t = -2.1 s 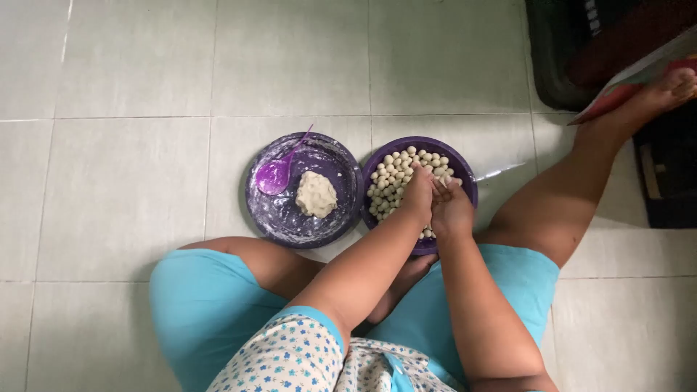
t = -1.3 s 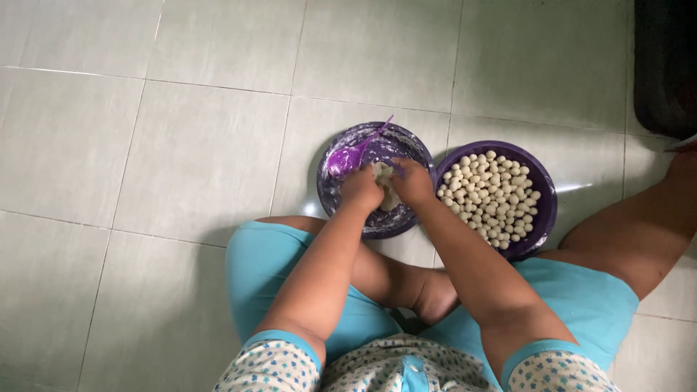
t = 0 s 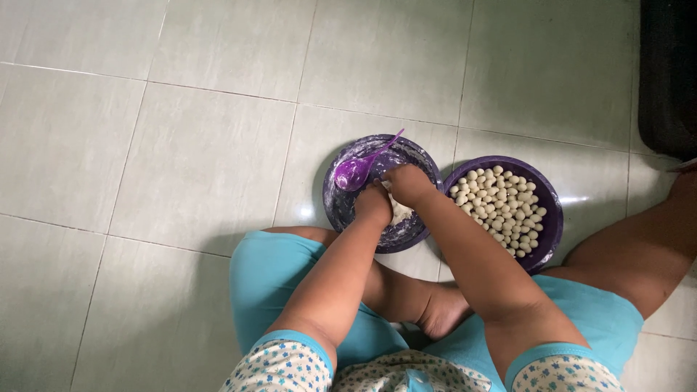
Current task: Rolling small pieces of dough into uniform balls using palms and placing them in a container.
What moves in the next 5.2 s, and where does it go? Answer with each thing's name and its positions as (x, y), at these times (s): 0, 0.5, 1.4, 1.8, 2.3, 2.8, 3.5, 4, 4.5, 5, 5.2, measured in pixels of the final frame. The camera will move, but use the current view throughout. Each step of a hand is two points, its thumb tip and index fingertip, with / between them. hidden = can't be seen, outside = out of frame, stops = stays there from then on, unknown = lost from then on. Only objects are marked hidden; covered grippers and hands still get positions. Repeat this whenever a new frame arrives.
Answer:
small dough piece: hidden (399, 170) (409, 201) (407, 197) hidden hidden hidden (412, 195) (410, 195) hidden hidden
left hand: (382, 203)/(373, 185) (385, 203)/(374, 185) (368, 157)/(433, 150) (363, 159)/(432, 146) (377, 163)/(399, 138) (366, 169)/(394, 137) (380, 170)/(397, 146) (383, 167)/(398, 140) (383, 176)/(402, 147) (373, 175)/(390, 148) (400, 193)/(417, 164)
right hand: (391, 186)/(385, 182) (399, 172)/(396, 170) (411, 198)/(412, 189) (446, 176)/(438, 164) (427, 183)/(420, 160) (427, 181)/(419, 154) (442, 188)/(428, 148) (441, 189)/(434, 155) (439, 191)/(429, 160) (435, 193)/(421, 160) (456, 167)/(452, 142)

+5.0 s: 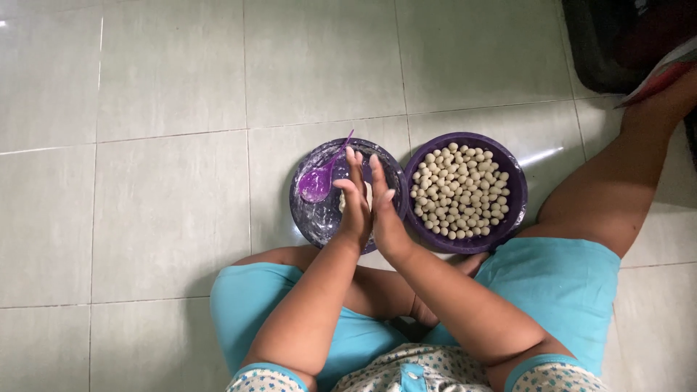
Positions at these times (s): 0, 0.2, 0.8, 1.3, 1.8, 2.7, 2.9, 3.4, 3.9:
left hand: (332, 184)/(346, 153) (361, 197)/(374, 163) (352, 198)/(369, 154) (369, 187)/(380, 143) (404, 186)/(416, 146) (439, 180)/(450, 140) (441, 174)/(445, 136) (448, 172)/(456, 133) (417, 167)/(437, 133)
right hand: (392, 189)/(375, 159) (412, 157)/(405, 133) (406, 159)/(399, 133) (420, 164)/(410, 135) (452, 176)/(439, 145) (481, 192)/(462, 157) (505, 187)/(470, 145) (503, 180)/(479, 138) (508, 185)/(475, 141)

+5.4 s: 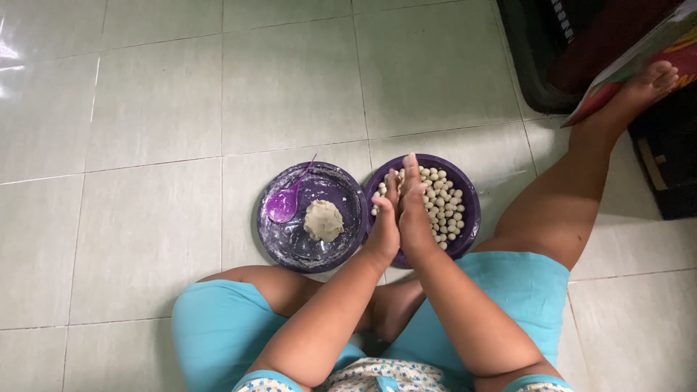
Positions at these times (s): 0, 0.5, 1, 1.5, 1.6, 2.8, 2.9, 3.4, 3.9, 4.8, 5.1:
small dough piece: hidden (398, 224) (445, 232) hidden hidden hidden hidden hidden hidden hidden hidden
small dough piece: hidden hidden hidden hidden hidden hidden hidden (339, 202) (324, 215) hidden hidden
left hand: (376, 196)/(391, 169) (367, 193)/(393, 174) (408, 200)/(444, 208) (386, 186)/(412, 199) (353, 182)/(368, 189) (316, 222)/(314, 215) (313, 221)/(313, 212) (314, 221)/(314, 214) (280, 180)/(324, 173) (270, 186)/(324, 157) (289, 193)/(342, 163)
right hand: (424, 189)/(413, 184) (427, 194)/(409, 197) (484, 212)/(461, 217) (465, 208)/(456, 210) (432, 201)/(434, 199) (333, 207)/(329, 202) (332, 203)/(330, 198) (339, 199)/(338, 197) (328, 209)/(328, 197) (328, 191)/(323, 167) (352, 179)/(343, 145)

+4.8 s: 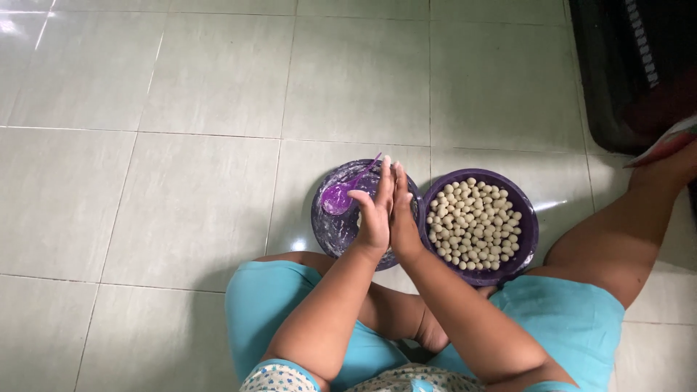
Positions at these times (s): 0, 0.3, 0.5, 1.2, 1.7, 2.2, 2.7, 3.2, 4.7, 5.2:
left hand: (348, 179)/(403, 159) (368, 189)/(421, 168) (359, 187)/(411, 164) (369, 184)/(415, 163) (374, 184)/(418, 162) (389, 182)/(429, 157) (409, 186)/(442, 155) (430, 205)/(455, 166) (440, 214)/(448, 180) (433, 215)/(440, 183)
right hand: (409, 194)/(400, 169) (451, 187)/(434, 151) (426, 200)/(414, 169) (446, 202)/(423, 169) (440, 205)/(426, 177) (455, 210)/(435, 175) (461, 205)/(445, 177) (481, 221)/(464, 189) (482, 216)/(462, 188) (444, 223)/(443, 198)

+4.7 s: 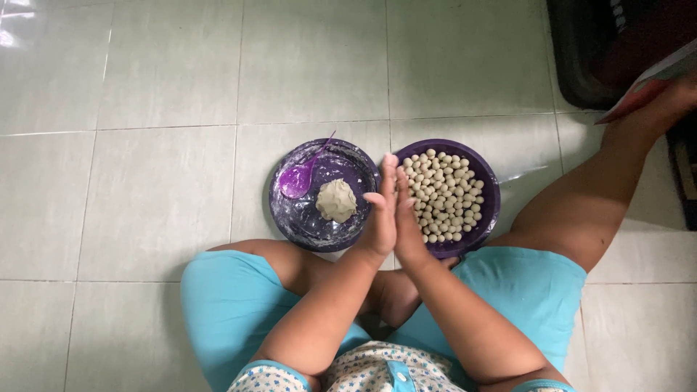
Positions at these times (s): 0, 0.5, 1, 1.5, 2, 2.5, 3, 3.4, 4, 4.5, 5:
left hand: (372, 191)/(388, 154) (374, 192)/(385, 158) (363, 183)/(381, 145) (360, 183)/(383, 143) (364, 182)/(385, 142) (365, 181)/(386, 142) (371, 183)/(389, 145) (381, 186)/(402, 146) (383, 170)/(404, 135) (375, 151)/(402, 143) (373, 147)/(401, 156)
right hand: (430, 188)/(414, 160) (400, 198)/(397, 173) (399, 196)/(399, 166) (405, 201)/(395, 171) (413, 195)/(396, 165) (414, 191)/(392, 161) (409, 190)/(403, 163) (433, 180)/(422, 152) (425, 188)/(417, 158) (451, 176)/(418, 162) (461, 169)/(434, 170)

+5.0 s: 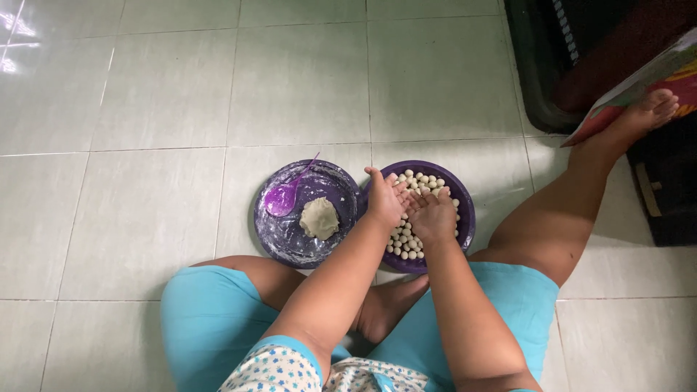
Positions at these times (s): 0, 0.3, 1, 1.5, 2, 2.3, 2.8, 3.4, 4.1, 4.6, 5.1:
small dough piece: hidden hidden hidden (340, 204) (351, 198) (342, 193) (322, 202) hidden hidden hidden hidden
left hand: (364, 166)/(391, 175) (341, 165)/(340, 164) (324, 208)/(328, 199) (319, 209)/(325, 201) (325, 213)/(328, 208) (309, 176)/(331, 179) (276, 173)/(331, 153) (299, 183)/(351, 158) (316, 180)/(360, 152) (343, 192)/(376, 160) (346, 197)/(369, 162)
right hand: (447, 187)/(422, 188) (408, 189)/(406, 190) (339, 205)/(334, 195) (343, 206)/(340, 197) (349, 203)/(348, 198) (342, 197)/(344, 185) (348, 177)/(346, 160) (357, 168)/(349, 145) (364, 186)/(359, 157) (375, 197)/(383, 168) (369, 196)/(376, 168)

